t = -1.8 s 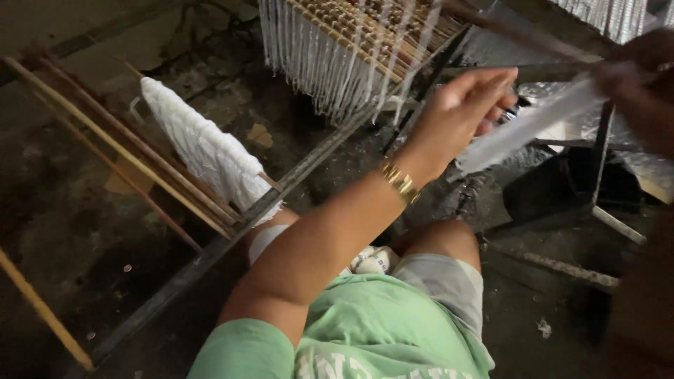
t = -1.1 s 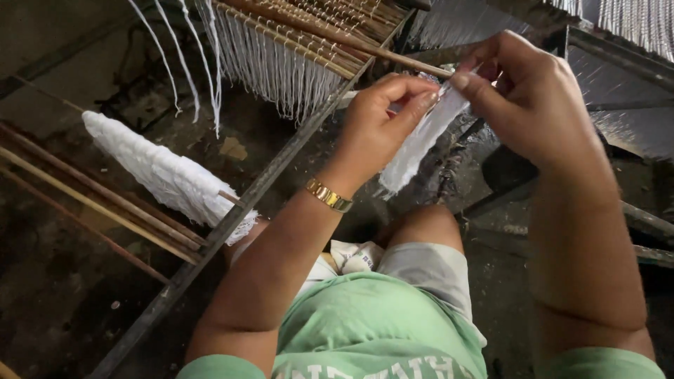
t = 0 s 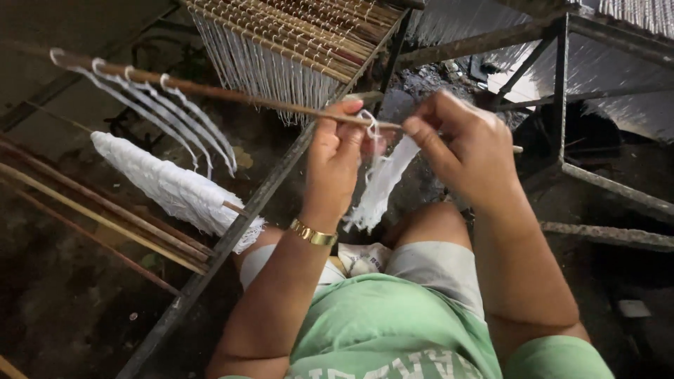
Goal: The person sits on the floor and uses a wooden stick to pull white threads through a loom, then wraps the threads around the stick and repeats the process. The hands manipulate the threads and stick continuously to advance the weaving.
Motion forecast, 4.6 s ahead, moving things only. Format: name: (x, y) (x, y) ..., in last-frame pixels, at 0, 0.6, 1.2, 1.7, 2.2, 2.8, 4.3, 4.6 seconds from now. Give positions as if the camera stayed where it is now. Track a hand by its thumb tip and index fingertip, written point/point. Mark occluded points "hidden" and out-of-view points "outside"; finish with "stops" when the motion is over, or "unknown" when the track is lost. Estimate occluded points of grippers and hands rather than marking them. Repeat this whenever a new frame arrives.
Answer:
wooden stick with looped white threads: (253, 100) (271, 102) (254, 110) (256, 105) (276, 108) (290, 105) hidden (412, 15)
small bundle of white threads: (388, 177) (401, 197) (392, 176) (390, 187) (403, 181) (405, 180) hidden (459, 100)
left hand: (360, 126)/(361, 111) (365, 166)/(387, 159) (388, 170)/(389, 164) (389, 159)/(389, 158) (337, 140)/(344, 137) (337, 134)/(333, 126) (292, 131)/(302, 135) (397, 46)/(416, 31)
right hand: (410, 123)/(424, 129) (404, 155)/(436, 163) (412, 152)/(409, 155) (412, 147)/(412, 144) (421, 144)/(423, 144) (430, 143)/(430, 144) unknown

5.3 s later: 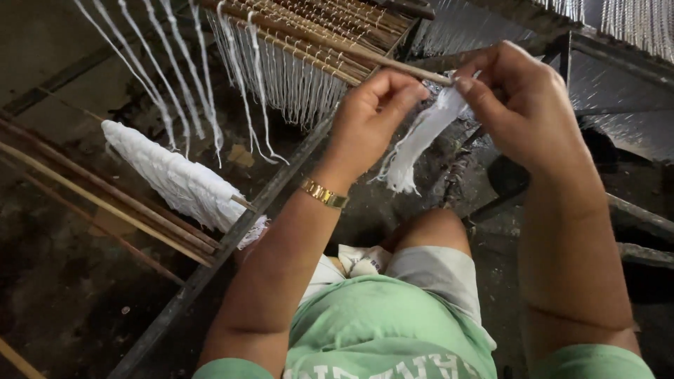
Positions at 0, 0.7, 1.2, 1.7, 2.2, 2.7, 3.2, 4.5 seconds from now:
wooden stick with looped white threads: (316, 38) (320, 29) (321, 35) (311, 39) (299, 37) (298, 30) (291, 20) hidden
small bundle of white threads: (421, 135) (422, 138) (420, 154) (416, 138) (418, 134) (423, 139) (416, 140) (492, 82)
left hand: (420, 93)/(425, 98) (424, 106)/(429, 95) (433, 105)/(431, 106) (426, 113)/(428, 108) (337, 69)/(349, 71) (359, 95)/(364, 81) (350, 67)/(364, 75) (340, 101)/(347, 117)
right hand: (463, 84)/(461, 87) (453, 83)/(461, 90) (451, 76)/(466, 95) (444, 87)/(439, 88) (448, 91)/(438, 86) (453, 87)/(445, 83) (445, 85)/(434, 80) outside

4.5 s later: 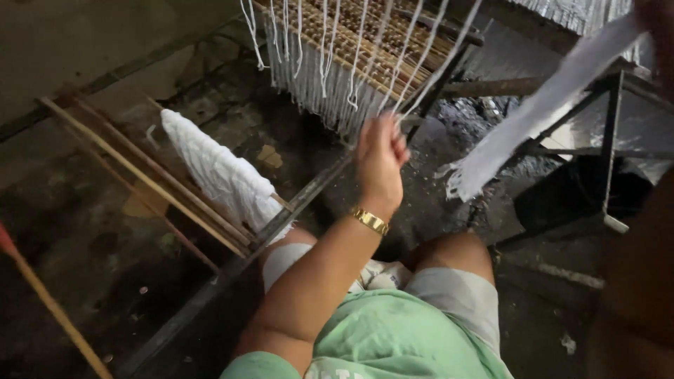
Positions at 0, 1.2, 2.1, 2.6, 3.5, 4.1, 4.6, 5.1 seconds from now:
wooden stick with looped white threads: hidden (364, 30) (342, 43) (333, 46) (337, 51) (281, 3) (271, 4) (273, 11)
small bundle of white threads: (542, 111) (472, 153) (467, 155) (468, 159) (461, 163) (511, 196) (338, 122) (357, 166)
left hand: (391, 113)/(395, 129) (475, 112)/(478, 116) (442, 135)/(449, 123) (452, 138)/(452, 130) (437, 107)/(447, 99) (329, 21)/(343, 15) (298, 20)/(311, 13) (316, 31)/(329, 23)
right hand: (612, 15)/(613, 27) (508, 102)/(508, 104) (505, 115)/(487, 114) (505, 116)/(486, 115) (479, 125)/(497, 126) (525, 173)/(529, 169) (334, 110)/(327, 102) (422, 26)/(408, 38)

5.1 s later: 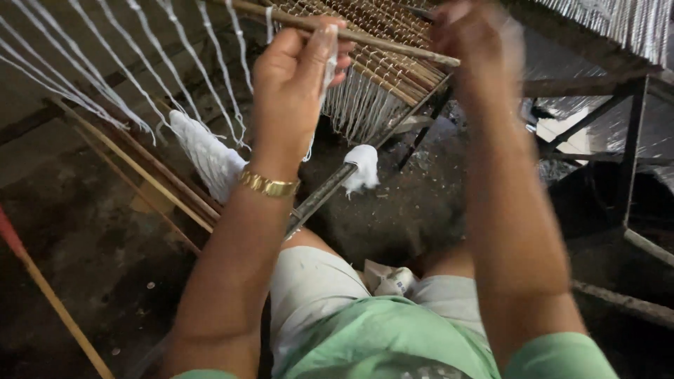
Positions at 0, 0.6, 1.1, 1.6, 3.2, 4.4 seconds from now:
wooden stick with looped white threads: (284, 18) outside (291, 9) (288, 2) hidden (363, 66)
left hand: (329, 39)/(343, 30) (442, 89)/(443, 84) (436, 84)/(438, 85) (381, 65)/(401, 86) (343, 225)/(345, 228) (333, 221)/(337, 225)
right hand: (441, 30)/(425, 43) (462, 54)/(473, 52) (459, 69)/(474, 68) (471, 82)/(448, 55) unknown

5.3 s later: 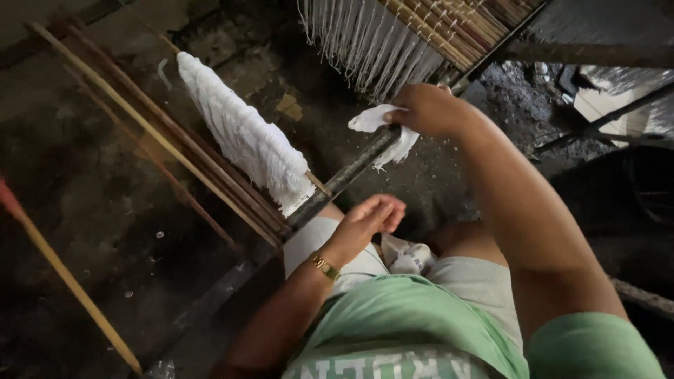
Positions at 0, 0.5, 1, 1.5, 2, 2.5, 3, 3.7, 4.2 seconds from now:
small bundle of white threads: (388, 128) (417, 178) (419, 191) (416, 189) (400, 160) (395, 179) (414, 184) (418, 205) (421, 196)
brown wooden stick: (174, 135) (174, 135) (174, 135) (185, 150) (494, 170) (615, 337) (620, 305) (569, 260) (563, 266)
left hand: (389, 204)/(399, 205) (403, 148)/(410, 140) (439, 201)/(420, 191) (430, 197)/(418, 190) (399, 174)/(399, 151) (451, 186)/(448, 159) (461, 193)/(469, 174) (468, 209)/(472, 187) (477, 219)/(490, 198)
right hand: (387, 115)/(398, 112) (415, 205)/(428, 193) (257, 225)/(248, 197) (265, 219)/(249, 196) (480, 168)/(497, 140) (481, 217)/(494, 217) (496, 204)/(508, 205) (501, 209)/(493, 204) (492, 209)/(486, 205)

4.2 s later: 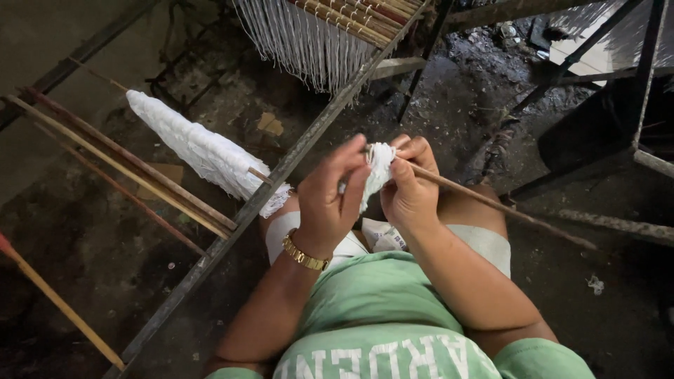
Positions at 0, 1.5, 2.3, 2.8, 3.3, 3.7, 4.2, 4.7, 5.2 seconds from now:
small bundle of white threads: (376, 172) (377, 173) (386, 178) (389, 180) (381, 174) (387, 174) (391, 173) (396, 179) (417, 154)
brown wooden stick: (479, 197) (379, 146) (334, 138) (325, 130) (319, 136) (306, 119) (338, 130) (339, 115) (403, 117)
left hand: (368, 166)/(368, 144) (318, 137)/(340, 136) (382, 166)/(386, 161) (344, 150)/(357, 151) (371, 157)/(375, 147) (391, 170)/(386, 155) (346, 149)/(351, 144) (323, 123)/(335, 147) (241, 101)/(249, 92)
right hand: (397, 158)/(399, 158) (399, 160)/(402, 147) (405, 160)/(405, 145) (398, 158)/(417, 152) (401, 154)/(392, 146) (406, 145)/(405, 146) (407, 151)/(418, 145) (411, 144)/(421, 142) (457, 130)/(465, 130)

